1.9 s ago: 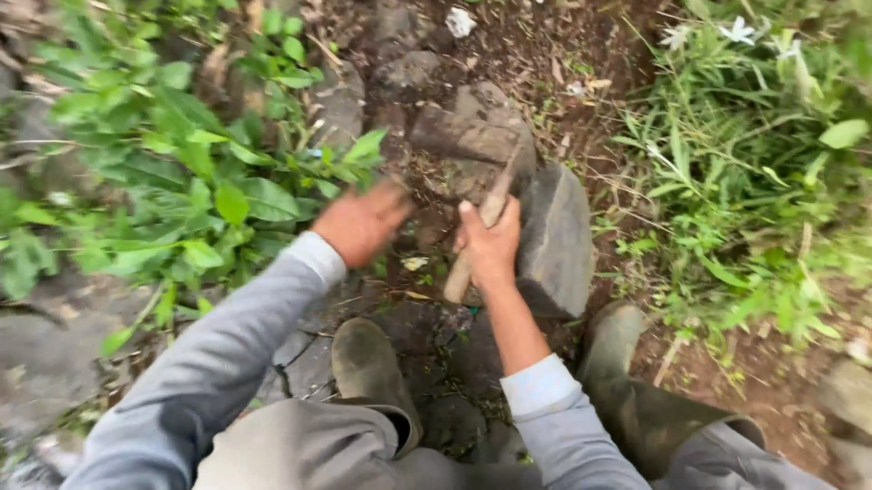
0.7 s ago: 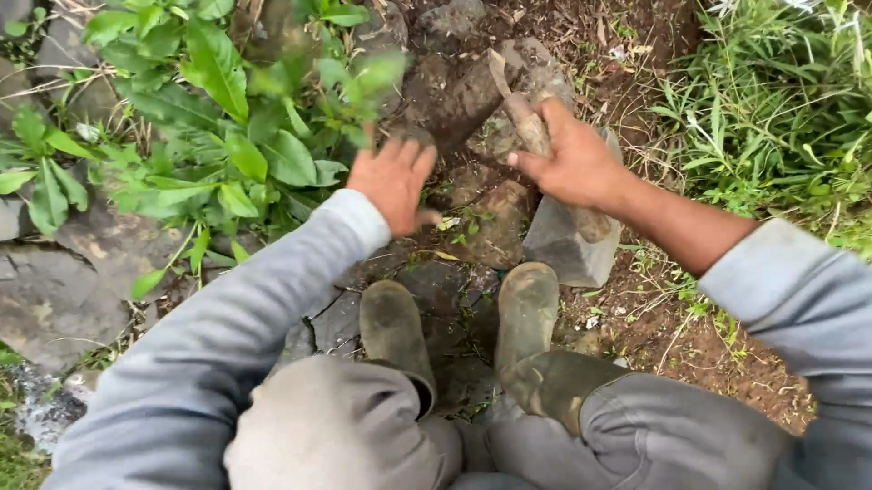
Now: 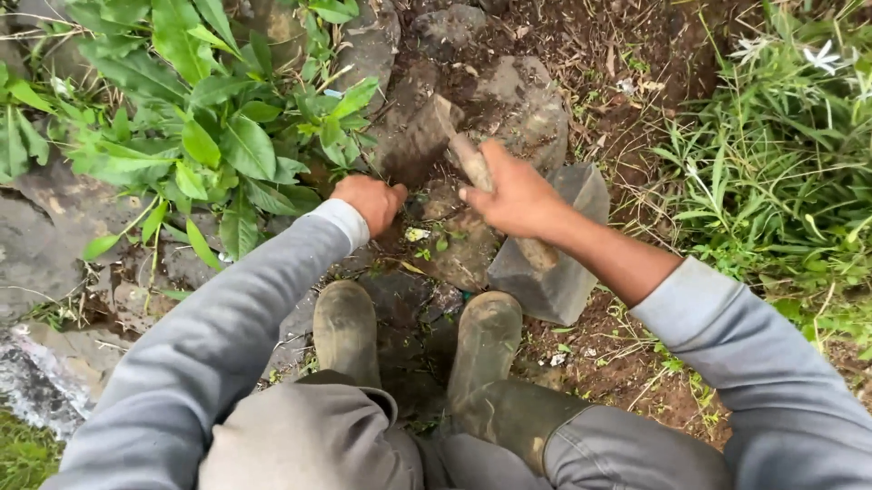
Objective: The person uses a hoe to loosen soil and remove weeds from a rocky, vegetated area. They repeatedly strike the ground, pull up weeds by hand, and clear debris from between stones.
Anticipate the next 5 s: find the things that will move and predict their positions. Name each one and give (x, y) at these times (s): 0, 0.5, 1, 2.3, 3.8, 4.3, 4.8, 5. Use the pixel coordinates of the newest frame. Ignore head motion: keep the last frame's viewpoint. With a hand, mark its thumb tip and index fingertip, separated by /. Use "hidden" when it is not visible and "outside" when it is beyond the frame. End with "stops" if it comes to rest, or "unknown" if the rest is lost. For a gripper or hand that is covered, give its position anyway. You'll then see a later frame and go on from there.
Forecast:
hand hoe with wooden handle: (462, 146) (459, 136) (465, 148) (451, 186) (473, 191) (451, 216) (459, 164) (450, 162)
long-stemmed leafy weeds: (218, 129) (218, 129) (218, 129) (218, 129) (218, 129) (218, 129) (166, 108) (191, 133)
small weed tuft: hidden hidden hidden hidden (368, 272) (346, 322) stops
left hand: (391, 202)/(396, 195) (349, 227)/(345, 230) (374, 231)/(372, 187) (346, 228)/(340, 228) (383, 276)/(387, 243) (368, 293)/(381, 263) (291, 206)/(303, 167) (340, 230)/(341, 181)
right hand: (473, 196)/(477, 169) (472, 196)/(472, 173) (465, 201)/(477, 181) (426, 235)/(440, 216) (471, 243)/(481, 219) (457, 258)/(469, 239) (444, 219)/(462, 189) (433, 217)/(450, 191)

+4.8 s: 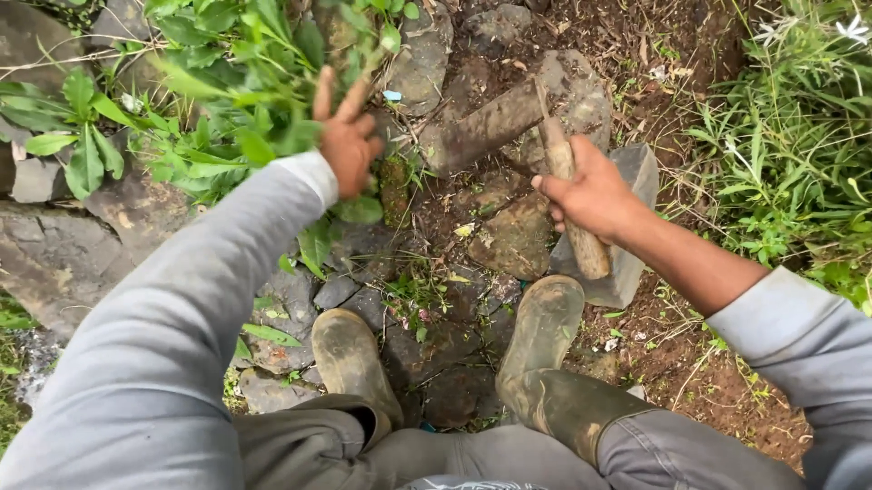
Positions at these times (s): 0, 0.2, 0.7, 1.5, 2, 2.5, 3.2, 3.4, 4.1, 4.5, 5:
hand hoe with wooden handle: (550, 129) (543, 128) (547, 130) (490, 144) (501, 136) (513, 133) (411, 136) (397, 158) (372, 159) (378, 153) (383, 153)
long-stemmed leafy weeds: (252, 102) (271, 128) (295, 129) (289, 105) (286, 114) (210, 105) (230, 196) (236, 194) (224, 199) (201, 179) (243, 190)
left hand: (369, 192)/(375, 155) (412, 214)/(408, 168) (392, 210)/(416, 201) (375, 135)/(337, 156) (400, 152)/(426, 140) (321, 129)/(311, 116) (319, 187)/(273, 157) (300, 182)/(274, 161) (320, 205)/(294, 204) (297, 169)/(256, 156) (310, 160)/(236, 114)
right hand: (539, 184)/(550, 156) (529, 183)/(539, 158) (535, 185)/(542, 160) (479, 186)/(487, 168) (480, 180)/(492, 168) (495, 178)/(514, 148) (368, 181)/(389, 164) (364, 194)/(382, 181) (358, 194)/(374, 180) (355, 205)/(370, 188) (362, 204)/(375, 185)

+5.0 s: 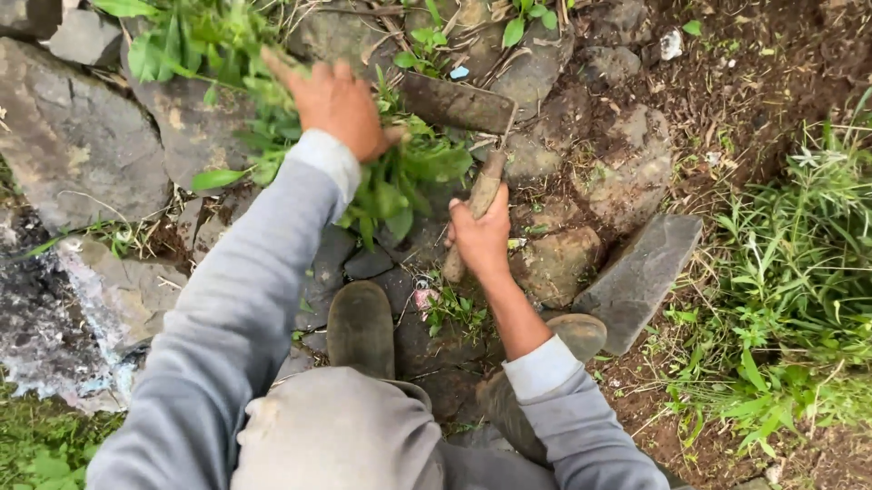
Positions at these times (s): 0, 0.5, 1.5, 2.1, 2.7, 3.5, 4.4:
hand hoe with wooden handle: (495, 161) (551, 153) (537, 173) (519, 159) (479, 165) (589, 150) (564, 143)
long-stemmed leafy weeds: (320, 143) (312, 180) (319, 184) (321, 175) (323, 176) (336, 185) (399, 260)
left hand: (415, 141)/(354, 67) (371, 175)/(365, 148) (389, 186)/(364, 163) (387, 188)/(366, 166) (387, 192)/(366, 168) (391, 213)/(393, 193) (440, 293)/(432, 233)
right hand: (455, 202)/(472, 187) (484, 180)/(507, 170) (484, 186)/(504, 190) (483, 185)/(508, 182) (469, 192)/(487, 182) (512, 176)/(540, 170) (505, 185)/(531, 176)

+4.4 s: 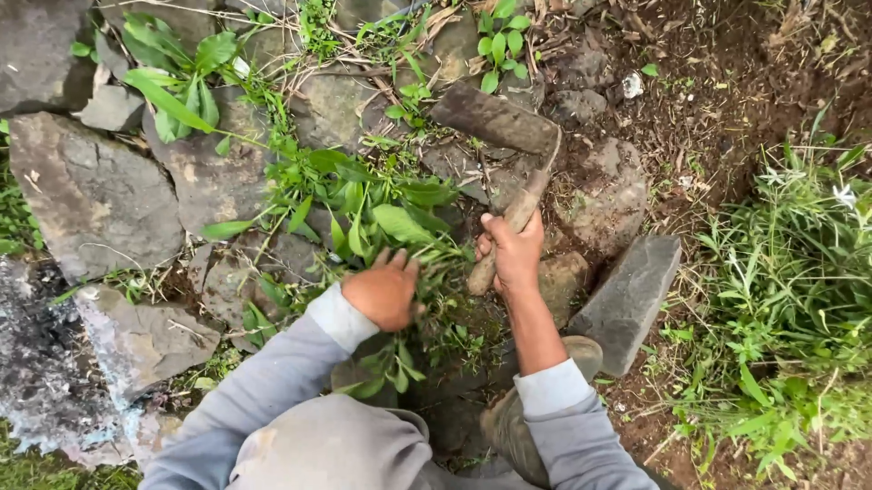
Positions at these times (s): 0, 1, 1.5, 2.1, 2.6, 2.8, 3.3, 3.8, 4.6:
hand hoe with wooden handle: (538, 181) (530, 191) (528, 196) (515, 199) (500, 193) (495, 189) (497, 195) (488, 195) (452, 204)
long-stemmed leafy weeds: (395, 293) (392, 294) (415, 304) stops
bunch of broad-leaved weeds: (368, 211) (368, 211) (364, 196) (366, 185) (359, 188) (361, 189) (322, 210) (386, 195) (354, 215)
left hand: (434, 322)/(426, 267) (433, 323)/(433, 308) (441, 220)/(438, 168) (355, 199)/(359, 191) (358, 196)/(361, 191) (356, 197)/(359, 191) (347, 200)/(343, 201) (361, 191)/(353, 179) (332, 234)/(335, 221)
right hand: (489, 221)/(512, 212) (483, 229)/(504, 222) (482, 232)/(504, 224) (462, 228)/(482, 220) (452, 226)/(468, 216) (454, 235)/(466, 220) (449, 232)/(465, 214) (451, 235)/(468, 223) (439, 247)/(452, 234)

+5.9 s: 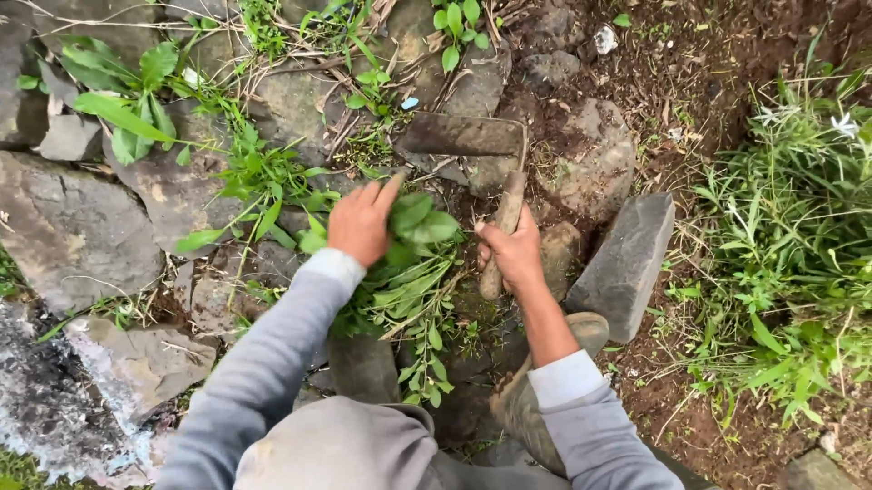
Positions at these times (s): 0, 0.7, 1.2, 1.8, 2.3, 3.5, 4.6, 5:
hand hoe with wooden handle: (515, 178) (520, 184) (511, 184) (449, 172) (341, 154) (350, 161) (355, 157) (342, 160)
bunch of broad-leaved weeds: (416, 220) (368, 195) (401, 206) (294, 200) (291, 196) (310, 194) (341, 243) (297, 198)
left hand: (385, 225)/(395, 197) (365, 214)/(351, 203) (382, 215)/(384, 207) (274, 185)/(259, 146) (275, 195)/(273, 196) (308, 215)/(274, 191) (338, 251)/(328, 245) (311, 209)/(273, 202)
right hand: (481, 224)/(501, 212) (485, 230)/(506, 217) (477, 230)/(495, 216) (420, 222)/(437, 207) (339, 216)/(354, 198) (348, 225)/(361, 207) (343, 227)/(360, 209) (339, 225)/(357, 206)

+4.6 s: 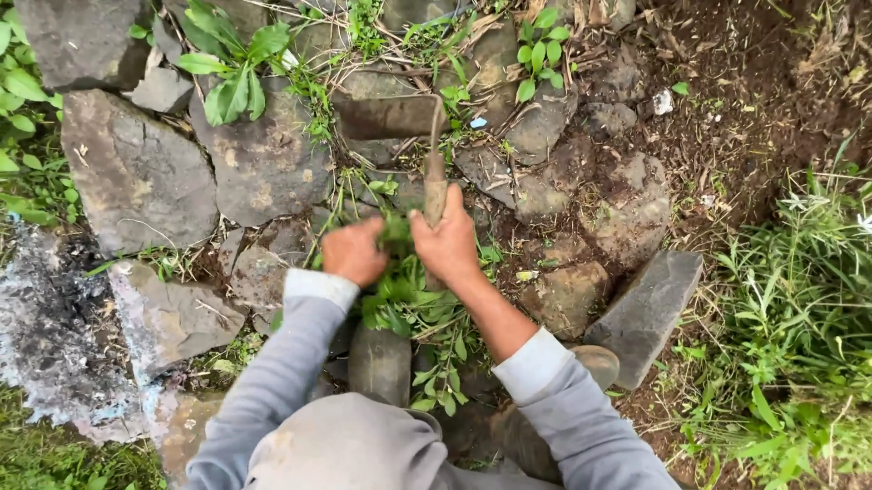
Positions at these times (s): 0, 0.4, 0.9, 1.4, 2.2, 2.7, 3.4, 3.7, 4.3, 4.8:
hand hoe with wooden handle: (435, 161) (423, 161) (431, 171) (439, 167) (434, 176) (480, 167) (461, 165) (456, 176) (497, 197) (523, 200)
bunch of broad-leaved weeds: (390, 238) (359, 188) (367, 174) (344, 177) (316, 216) (388, 228) (336, 195) (337, 205) (404, 236) (416, 250)
left hand: (385, 245)/(376, 237) (370, 200)/(336, 187) (380, 195)/(351, 191) (355, 190)/(345, 190) (336, 214)/(333, 200) (366, 222)/(390, 203) (338, 202)/(339, 194) (339, 215)/(339, 205) (379, 245)/(385, 231) (393, 255)/(390, 237)
right hand: (409, 222)/(426, 209) (406, 219)/(425, 206) (411, 225)/(429, 213) (416, 226)/(435, 214) (417, 225)/(429, 210) (452, 218)/(465, 201) (428, 217)/(443, 202) (431, 234)/(442, 215) (481, 247)/(490, 227) (504, 254)/(509, 231)

